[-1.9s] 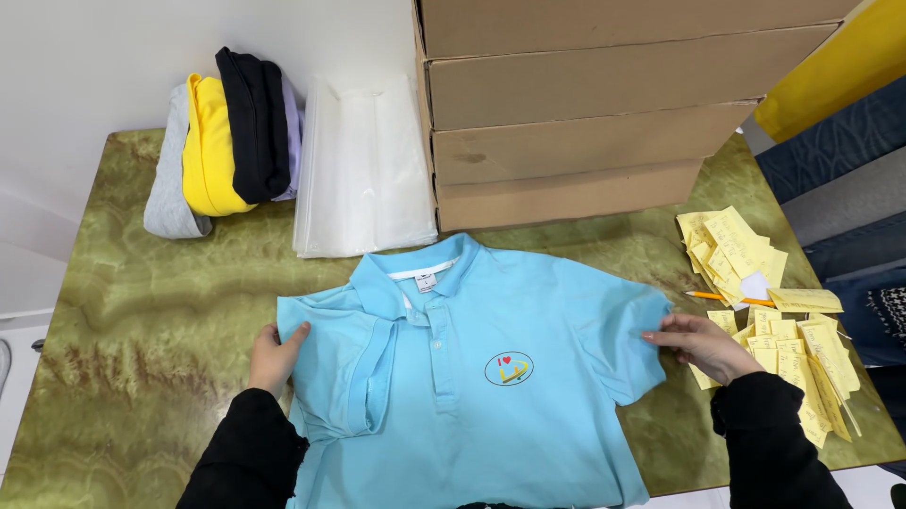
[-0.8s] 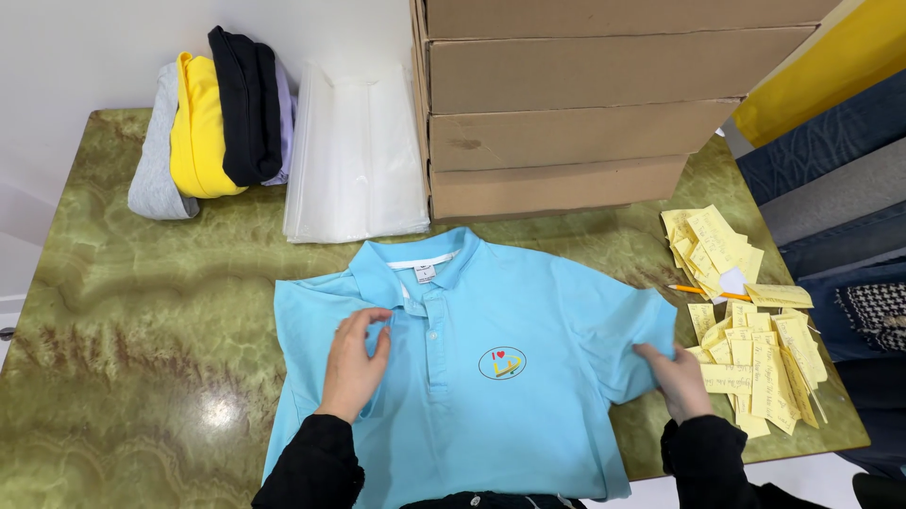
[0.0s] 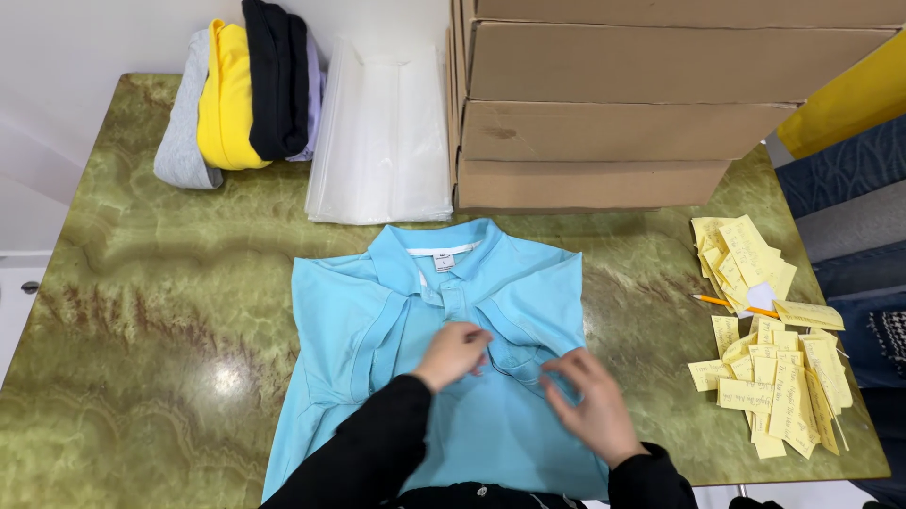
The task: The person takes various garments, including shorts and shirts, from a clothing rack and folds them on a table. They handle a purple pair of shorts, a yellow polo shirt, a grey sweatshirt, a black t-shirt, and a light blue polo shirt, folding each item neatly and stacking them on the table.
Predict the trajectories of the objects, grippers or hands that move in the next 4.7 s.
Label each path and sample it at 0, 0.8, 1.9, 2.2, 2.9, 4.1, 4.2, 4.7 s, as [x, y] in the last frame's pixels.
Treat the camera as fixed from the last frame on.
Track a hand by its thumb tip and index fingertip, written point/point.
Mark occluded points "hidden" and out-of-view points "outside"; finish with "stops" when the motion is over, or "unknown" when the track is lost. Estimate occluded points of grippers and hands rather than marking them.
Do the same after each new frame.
light blue polo shirt: [446, 368] [448, 359] [453, 359] [452, 383] [447, 406] [456, 427] stops
left hand: [485, 333]/[488, 347] [501, 312]/[487, 320] [305, 285]/[316, 269] [304, 377]/[303, 351] [294, 397]/[310, 390] [327, 419]/[318, 393] [326, 420]/[317, 400] [324, 432]/[301, 423]
right hand: [545, 380]/[543, 368] [515, 458]/[507, 427] [598, 270]/[599, 254] [617, 335]/[604, 322] [585, 374]/[571, 365] [572, 382]/[569, 349] [573, 378]/[570, 353] [591, 384]/[603, 378]

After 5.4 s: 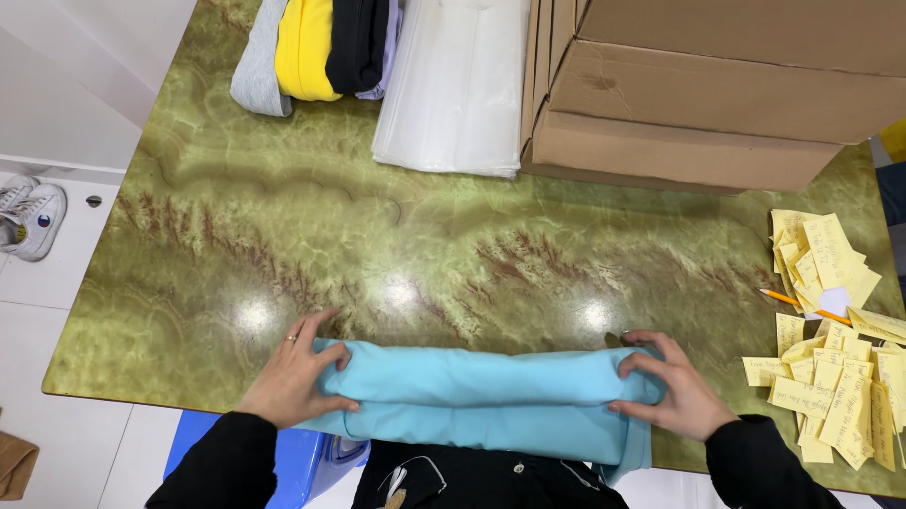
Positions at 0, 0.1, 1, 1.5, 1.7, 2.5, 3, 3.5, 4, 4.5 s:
light blue polo shirt: [484, 396] [483, 399] [471, 371] [486, 371] [491, 362] [483, 361] [484, 368] [487, 378] [479, 378] [494, 325]
left hand: [358, 412]/[336, 370] [359, 410]/[340, 366] [336, 335]/[347, 298] [337, 322]/[348, 287] [347, 313]/[355, 278] [381, 310]/[367, 281] [378, 366]/[360, 331] [381, 384]/[383, 337] [389, 406]/[366, 380] [387, 377]/[352, 346]
right hand: [614, 410]/[622, 381] [620, 411]/[622, 337] [593, 376]/[599, 303] [644, 354]/[648, 318] [613, 368]/[651, 329] [582, 310]/[578, 268] [603, 347]/[607, 322] [589, 362]/[583, 312] [572, 425]/[595, 394] [568, 340]/[569, 299]

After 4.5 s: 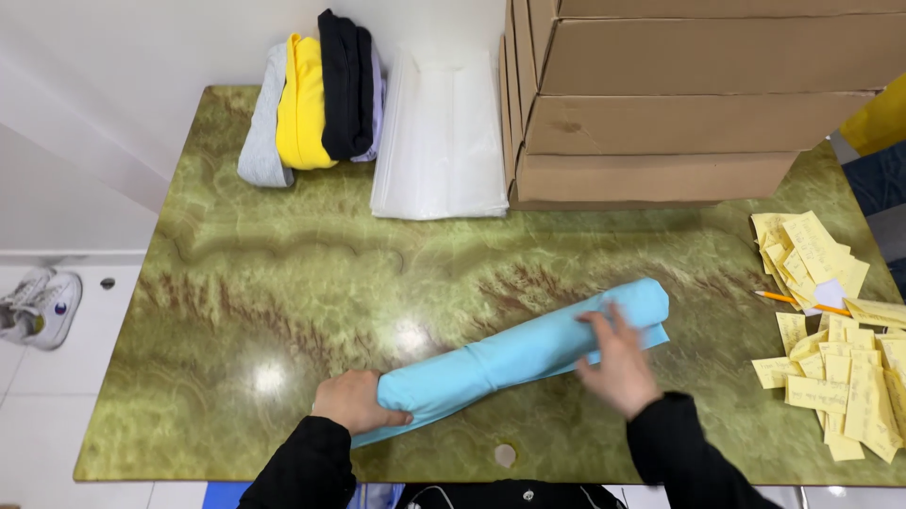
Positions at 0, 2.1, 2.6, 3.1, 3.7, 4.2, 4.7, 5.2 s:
light blue polo shirt: [510, 356] [342, 295] [238, 45] [300, 61] [293, 49] [237, 16] hidden hidden
left hand: [413, 421]/[375, 394] [371, 346]/[356, 332] [241, 32]/[278, 61] [322, 47]/[324, 32] [332, 43]/[330, 35] [408, 116]/[436, 110] [860, 343]/outside unknown
right hand: [583, 362]/[578, 322] [370, 328]/[381, 319] [376, 172]/[373, 171] [359, 80]/[351, 48] [375, 48]/[372, 24] [581, 159]/[567, 143] outside unknown

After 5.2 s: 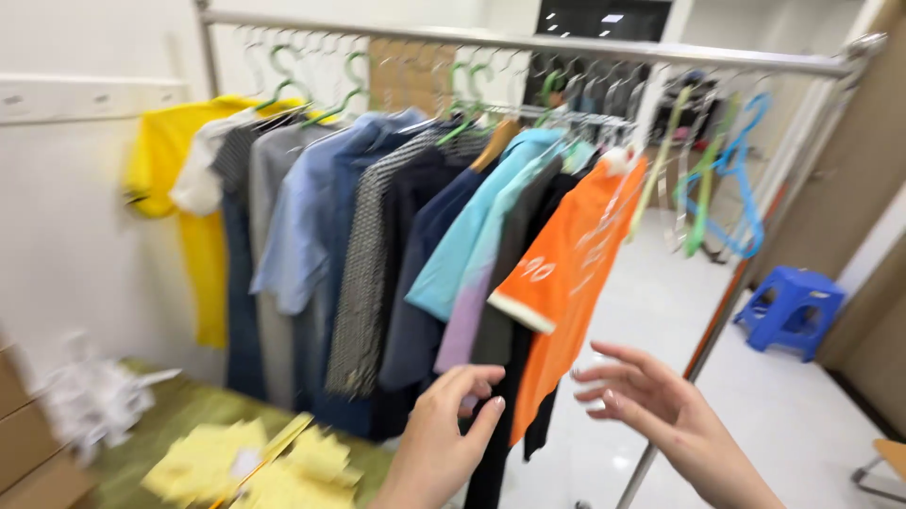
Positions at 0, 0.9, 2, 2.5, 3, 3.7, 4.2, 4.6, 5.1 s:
orange polo shirt with white collar: [573, 276] [562, 277] [638, 305] [623, 282] [595, 294] [590, 478] outside outside outside
thin metal wire hanger: [623, 170] [602, 149] [684, 151] [647, 168] [632, 198] [575, 210] hidden hidden hidden
left hand: [496, 400]/[504, 377] [634, 168]/[612, 141] [640, 235]/[621, 253] [609, 214]/[612, 217] [582, 231]/[569, 228] [601, 433]/[583, 417] outside outside unknown
right hand: [610, 399]/[589, 347] [614, 134]/[636, 150] [622, 156]/[626, 163] [638, 125]/[637, 120] [625, 138]/[635, 133] [627, 407]/[617, 407] [615, 450]/[588, 450] [540, 445]/[529, 459] outside

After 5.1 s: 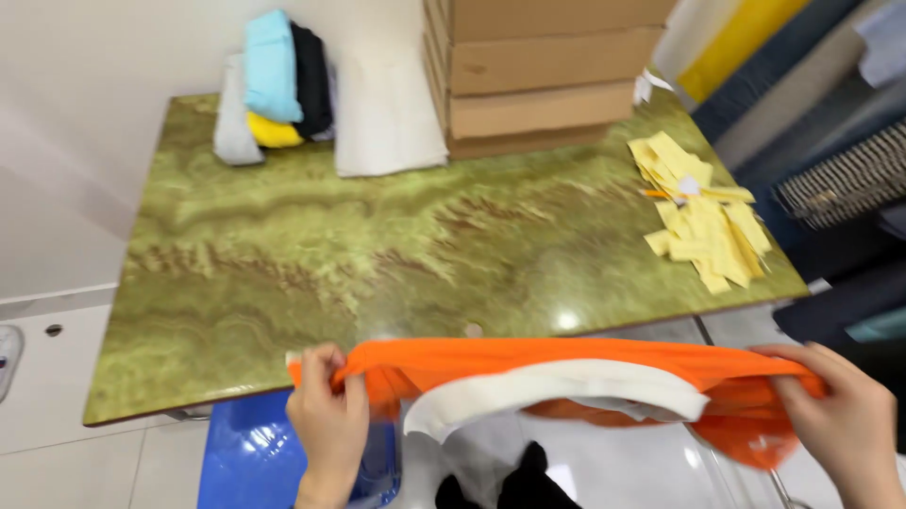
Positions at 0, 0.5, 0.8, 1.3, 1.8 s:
orange polo shirt with white collar: [559, 382] [492, 255] [449, 232] [450, 250] [450, 265]
left hand: [349, 372]/[341, 366] [266, 231]/[278, 223] [327, 193]/[317, 207] [319, 265]/[289, 266] [350, 232]/[334, 257]
right hand: [787, 376]/[757, 352] [698, 186]/[705, 181] [547, 159]/[555, 161] [551, 218]/[562, 216] [556, 205]/[559, 202]

